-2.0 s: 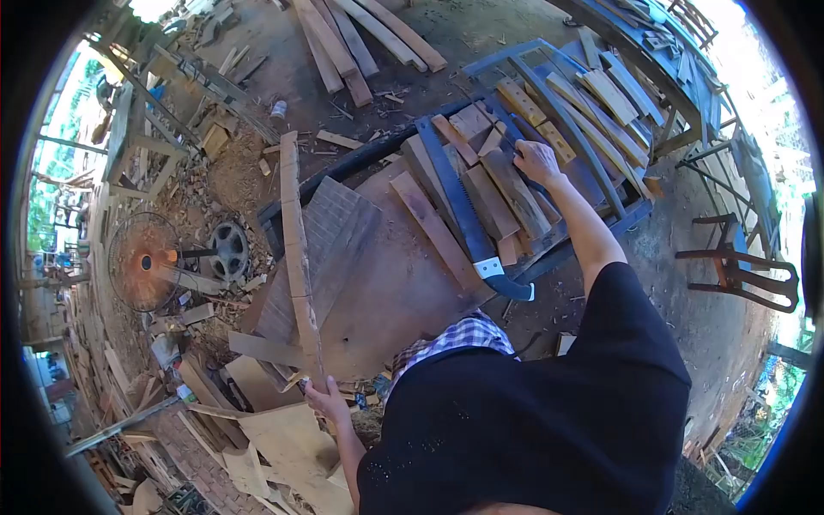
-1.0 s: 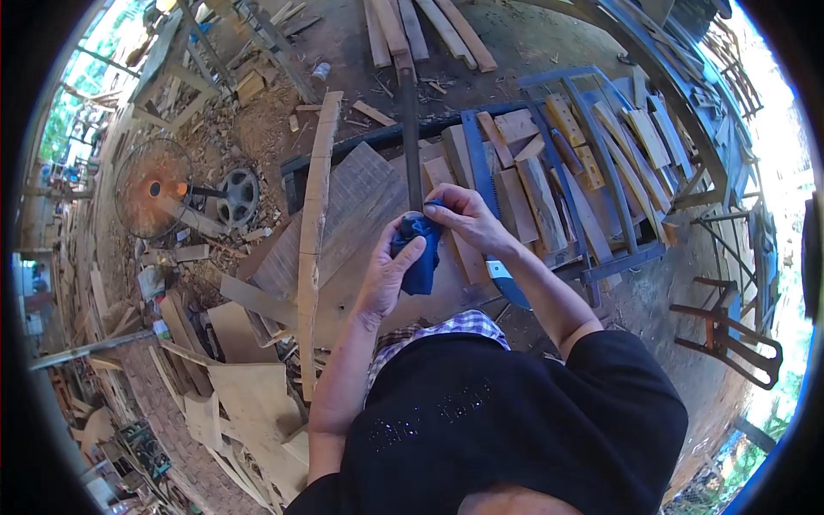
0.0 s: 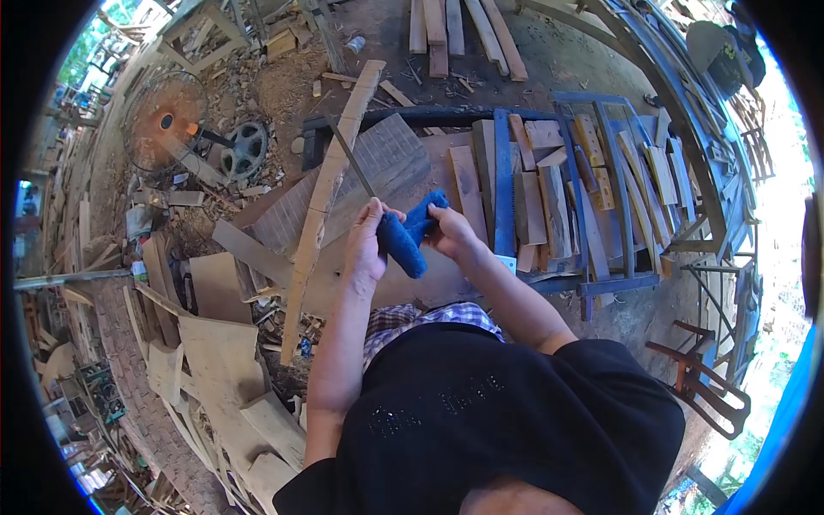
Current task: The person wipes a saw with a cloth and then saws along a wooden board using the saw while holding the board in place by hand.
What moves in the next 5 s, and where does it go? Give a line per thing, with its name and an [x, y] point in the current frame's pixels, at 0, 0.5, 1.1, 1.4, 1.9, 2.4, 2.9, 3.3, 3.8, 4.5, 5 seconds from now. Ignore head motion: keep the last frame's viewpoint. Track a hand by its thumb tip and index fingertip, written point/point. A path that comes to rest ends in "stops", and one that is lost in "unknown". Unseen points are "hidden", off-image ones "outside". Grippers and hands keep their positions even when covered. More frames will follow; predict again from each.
long curved wooden board: [317, 212] [317, 212] [317, 212] [317, 212] [317, 212] [317, 212] [317, 212] [317, 212] [317, 212] [308, 212] [300, 212]
narrow-bladed hand saw: [358, 171] [372, 172] [316, 173] [341, 202] [321, 179] [356, 195] [336, 192] [368, 182] [353, 199] [381, 174] [342, 194]
dark blue cloth: [411, 233] [427, 228] [371, 224] [390, 235] [380, 240] [410, 228] [387, 223] [395, 232] [374, 251] [405, 222] [366, 221]
left hand: [371, 200]/[384, 208] [394, 211]/[401, 223] [358, 186]/[366, 199] [378, 199]/[382, 209] [356, 201]/[381, 201] [393, 207]/[397, 213] [379, 190]/[385, 201] [377, 209]/[383, 217] [371, 242]/[371, 240] [299, 243]/[284, 223] [302, 186]/[299, 193]
right hand: [427, 204]/[421, 205] [440, 177]/[436, 178] [365, 242]/[360, 230] [393, 263]/[383, 256] [372, 238]/[377, 232] [413, 201]/[419, 206] [385, 227]/[383, 211] [387, 242]/[397, 219] [360, 256]/[375, 246] [398, 223]/[411, 220] [363, 224]/[374, 220]

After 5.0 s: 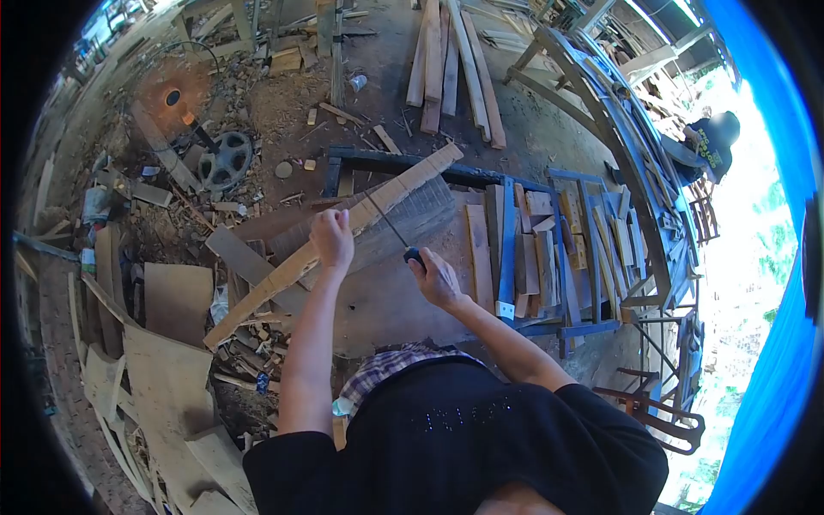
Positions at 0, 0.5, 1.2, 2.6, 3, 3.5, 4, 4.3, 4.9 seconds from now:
narrow-bladed hand saw: [393, 228] [381, 223] [384, 226] [365, 204] [361, 201] [362, 200] [375, 217] [362, 201] [370, 210]
dark blue cloth: [413, 257] [403, 256] [407, 258] [383, 228] [381, 227] [382, 226] [399, 248] [384, 229] [395, 243]
right hand: [412, 260]/[420, 258] [404, 260]/[411, 257] [407, 262]/[415, 262] [383, 231]/[389, 230] [383, 232]/[390, 231] [383, 230]/[392, 229] [397, 250]/[406, 249] [384, 232]/[392, 231] [392, 246]/[401, 246]

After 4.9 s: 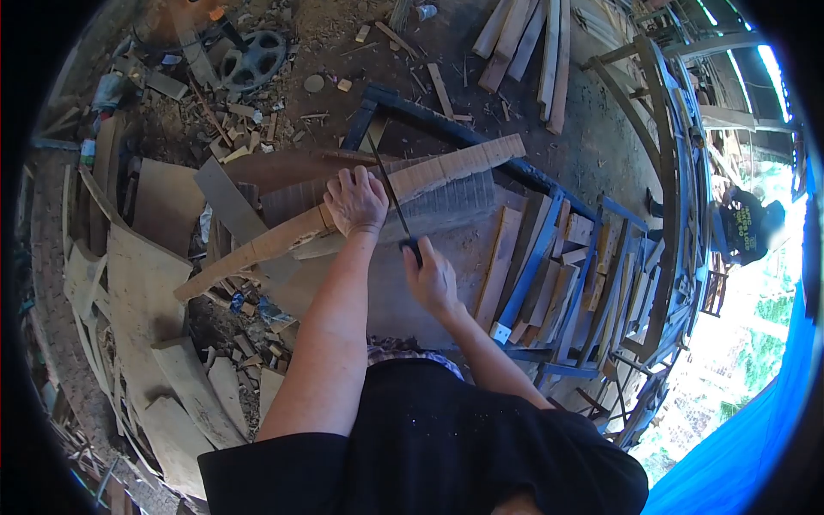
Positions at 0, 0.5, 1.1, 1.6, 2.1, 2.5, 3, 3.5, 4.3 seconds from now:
narrow-bladed hand saw: [393, 196] [384, 175] [398, 206] [398, 209] [390, 187] [390, 189] [385, 177] [393, 194] [388, 182]
dark blue cloth: [411, 247] [400, 217] [417, 261] [415, 264] [404, 229] [406, 233] [398, 213] [409, 242] [403, 224]
right hand: [407, 250]/[417, 251] [397, 223]/[409, 224] [412, 265]/[422, 261] [410, 267]/[421, 264] [400, 233]/[411, 229] [401, 239]/[412, 234] [395, 219]/[406, 215] [405, 247]/[417, 245] [398, 232]/[412, 230]

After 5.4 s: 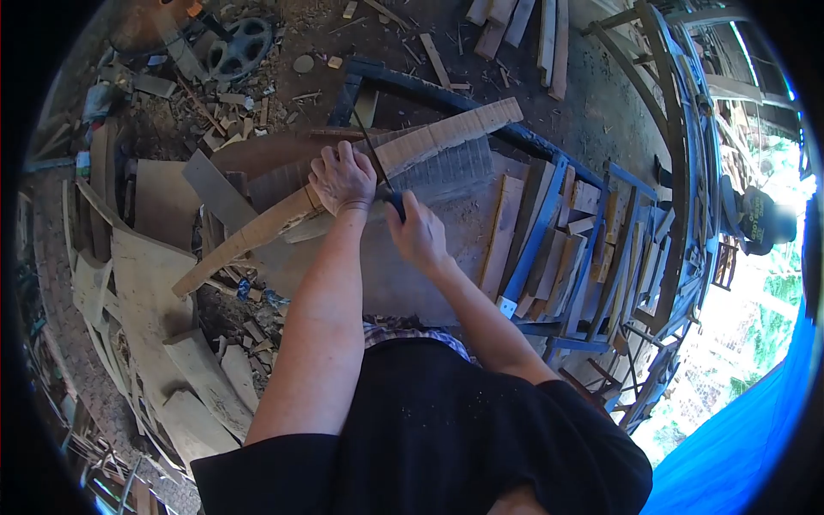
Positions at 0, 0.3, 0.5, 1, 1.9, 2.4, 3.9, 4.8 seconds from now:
long curved wooden board: [340, 183] [339, 184] [339, 184] [338, 184] [337, 185] [336, 183] [320, 185] [350, 169]
narrow-bladed hand saw: [377, 160] [386, 178] [374, 154] [384, 177] [395, 200] [413, 231] [473, 162] [450, 132]
dark blue cloth: [395, 202] [407, 235] [391, 196] [406, 230] [412, 256] [436, 285] [488, 216] [463, 170]
left hand: [355, 152]/[346, 153] [355, 153]/[346, 152] [355, 153]/[347, 153] [356, 153]/[347, 154] [357, 151]/[347, 151] [356, 149]/[348, 152] [294, 168]/[286, 171] [432, 125]/[417, 132]
right hand: [388, 208]/[404, 202] [400, 238]/[413, 233] [386, 203]/[401, 200] [400, 237]/[413, 233] [401, 252]/[416, 247] [428, 291]/[441, 283] [485, 217]/[494, 217] [459, 174]/[470, 175]

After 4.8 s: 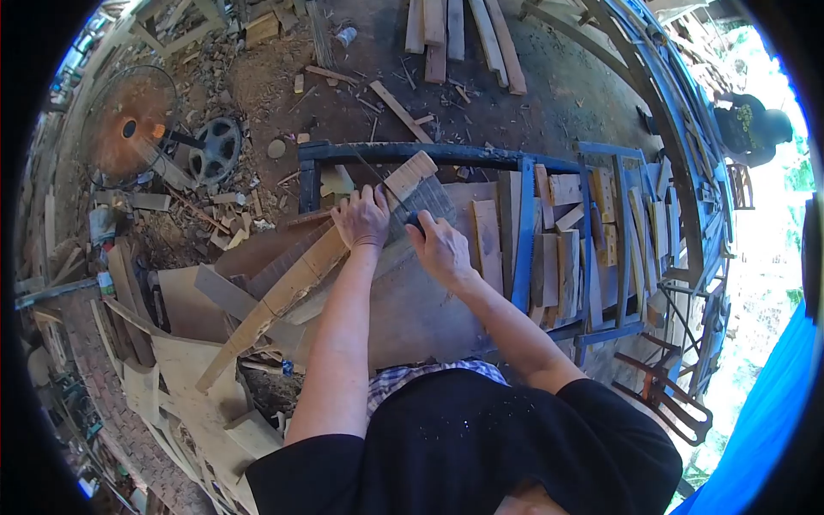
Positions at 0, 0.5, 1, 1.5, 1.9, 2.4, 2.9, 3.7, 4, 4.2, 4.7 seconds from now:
long curved wooden board: [322, 252] [324, 248] [323, 243] [323, 240] [321, 243] [303, 259] stops
narrow-bladed hand saw: [390, 192] [394, 194] [400, 198] [395, 195] [451, 272] [386, 243] [354, 233] [340, 220] [340, 218] [354, 236] [356, 237]
dark blue cloth: [415, 221] [418, 224] [428, 236] [419, 229] [479, 313] [424, 286] [387, 270] [361, 249] [359, 248] [382, 277] [386, 278]
left hand: [378, 188]/[369, 198] [378, 188]/[368, 198] [378, 184]/[369, 197] [377, 183]/[368, 195] [376, 181]/[368, 195] [327, 212]/[325, 214] stops
right hand: [411, 227]/[423, 223] [415, 232]/[430, 229] [426, 244]/[440, 241] [414, 236]/[428, 234] [474, 321]/[485, 313] [420, 294]/[432, 281] [381, 276]/[395, 265] [360, 257]/[371, 249] [356, 255]/[368, 248] [380, 287]/[392, 281] [384, 285]/[394, 279]

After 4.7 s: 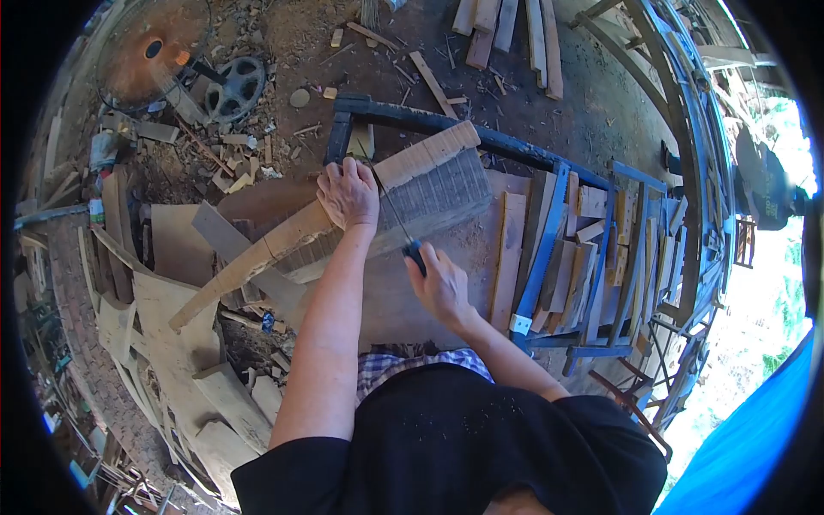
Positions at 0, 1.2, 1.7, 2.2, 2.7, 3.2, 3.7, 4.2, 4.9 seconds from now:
narrow-bladed hand saw: [390, 202] [384, 192] [371, 168] [384, 190] [378, 176] [372, 163] [372, 161] [390, 219] [417, 178]
dark blue cloth: [413, 252] [406, 238] [389, 204] [408, 238] [397, 220] [390, 208] [390, 206] [412, 267] [436, 234]
left hand: [358, 167]/[353, 174] [356, 162]/[351, 168] [355, 163]/[350, 169] [356, 163]/[351, 169] [360, 164]/[354, 172] [360, 161]/[354, 168] [361, 163]/[354, 169] [356, 159]/[351, 166] [354, 186]/[347, 186]
right hand: [410, 260]/[422, 256] [402, 245]/[415, 235] [387, 213]/[400, 205] [404, 244]/[417, 238] [394, 228]/[407, 221] [388, 217]/[403, 213] [387, 216]/[402, 213] [407, 274]/[421, 267] [436, 237]/[444, 234]

